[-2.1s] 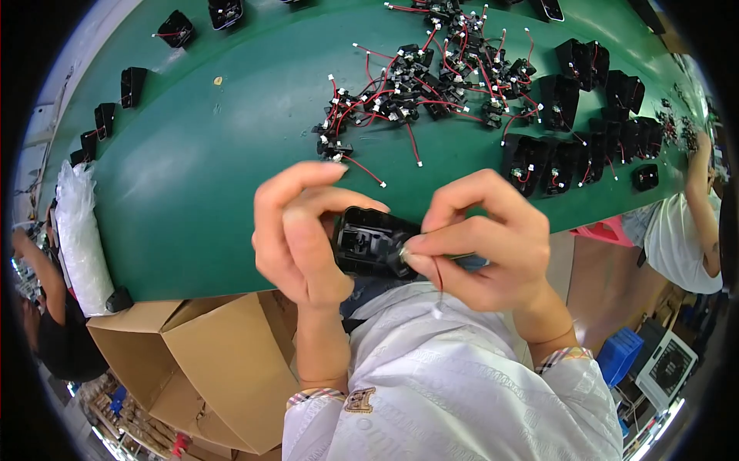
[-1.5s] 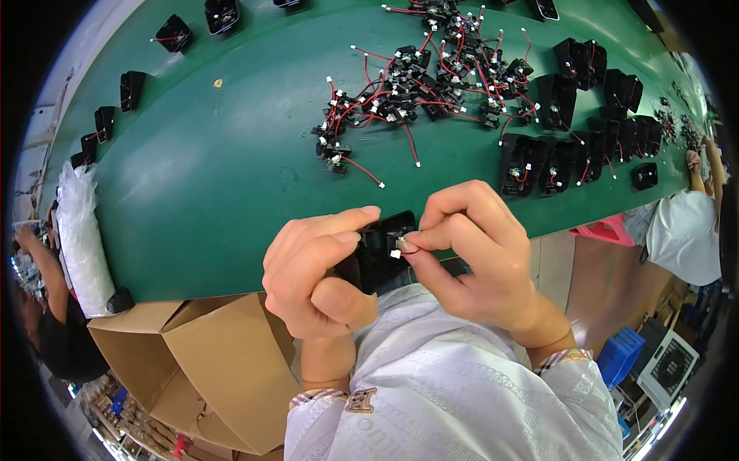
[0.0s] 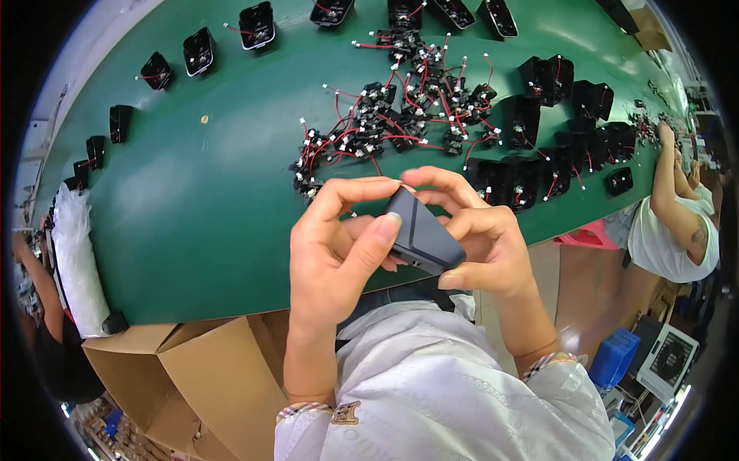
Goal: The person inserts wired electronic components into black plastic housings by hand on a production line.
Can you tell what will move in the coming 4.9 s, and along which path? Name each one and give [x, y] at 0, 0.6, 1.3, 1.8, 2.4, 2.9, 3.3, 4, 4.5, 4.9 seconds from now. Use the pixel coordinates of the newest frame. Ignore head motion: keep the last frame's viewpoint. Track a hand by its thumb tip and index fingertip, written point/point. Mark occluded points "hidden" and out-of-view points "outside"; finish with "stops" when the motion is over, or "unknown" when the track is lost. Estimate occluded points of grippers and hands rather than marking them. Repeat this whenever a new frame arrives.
black plastic housing: [420, 234] [515, 229] [529, 18] [554, 6] stops
black plastic housing: [537, 78] [537, 78] [537, 78] [542, 76] [562, 27] [585, 19] stops
black plastic housing: [560, 77] [560, 77] [560, 77] [560, 77] [560, 77] [565, 81] [602, 35] stops
black plastic housing: [603, 101] [603, 101] [603, 101] [603, 101] [603, 101] [603, 101] [603, 101] [606, 100] [614, 59] [625, 54]
left hand: [394, 221]/[388, 190] [454, 205]/[454, 187] [458, 244]/[452, 217] [474, 237]/[472, 196] [470, 234]/[471, 183] [471, 236]/[478, 170] [466, 235]/[471, 175] [467, 229]/[464, 166] [458, 229]/[455, 171] [464, 225]/[455, 166]
right hand: [443, 301]/[434, 257] [504, 300]/[499, 259] [529, 47]/[525, 31] [540, 115]/[531, 66] [562, 51]/[544, 9] [552, 108]/[550, 54] [590, 53]/[585, 16] [604, 125]/[600, 81] [621, 73]/[609, 44] [620, 67]/[617, 39]

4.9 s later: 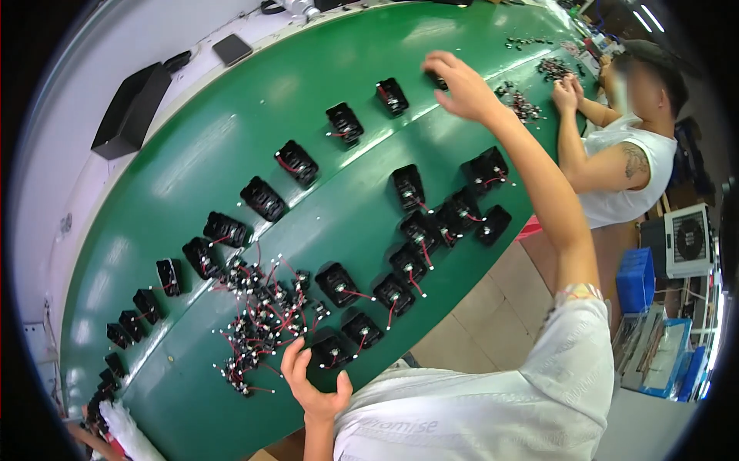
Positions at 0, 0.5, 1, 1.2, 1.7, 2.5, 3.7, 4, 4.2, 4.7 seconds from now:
black plastic housing: [408, 187] [397, 189] [450, 93] [465, 67] [455, 65] [461, 67] stops
black plastic housing: [478, 174] [478, 174] [478, 174] [478, 174] [478, 174] [477, 174] [461, 128] [476, 62] [482, 65] [481, 58]
left hand: [341, 371]/[305, 350] [336, 375]/[302, 355] [332, 371]/[299, 351] [339, 371]/[305, 350] [331, 373]/[294, 351] [344, 375]/[313, 354] [339, 371]/[315, 349] [337, 371]/[316, 349] [343, 371]/[320, 352] [346, 373]/[321, 355]
right hand: [442, 92]/[421, 66] [397, 188]/[399, 163] [411, 152]/[395, 124] [468, 77]/[462, 53] [457, 70]/[457, 48] [466, 192]/[486, 144] [455, 137]/[469, 120] [465, 65]/[481, 60] [473, 68]/[483, 60] [474, 56]/[489, 42]

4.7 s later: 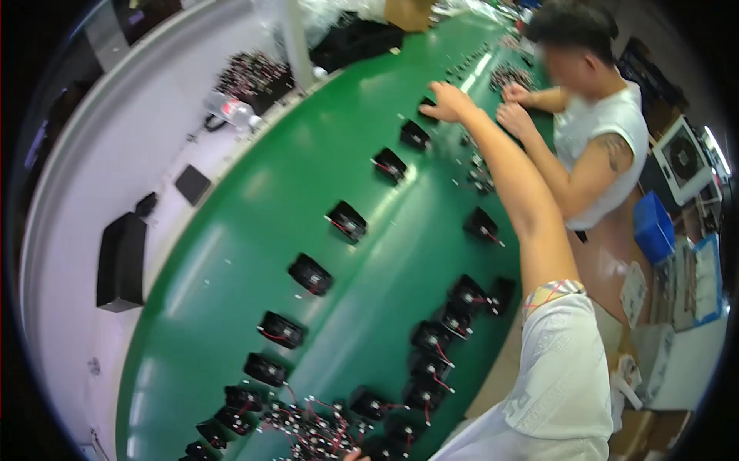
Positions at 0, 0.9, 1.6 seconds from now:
black plastic housing: [482, 225] [456, 123] [439, 93]
left hand: outside/[365, 459] outside outside/[449, 454]
right hand: [421, 110]/[431, 86] [462, 138]/[465, 121] [437, 96]/[445, 80]

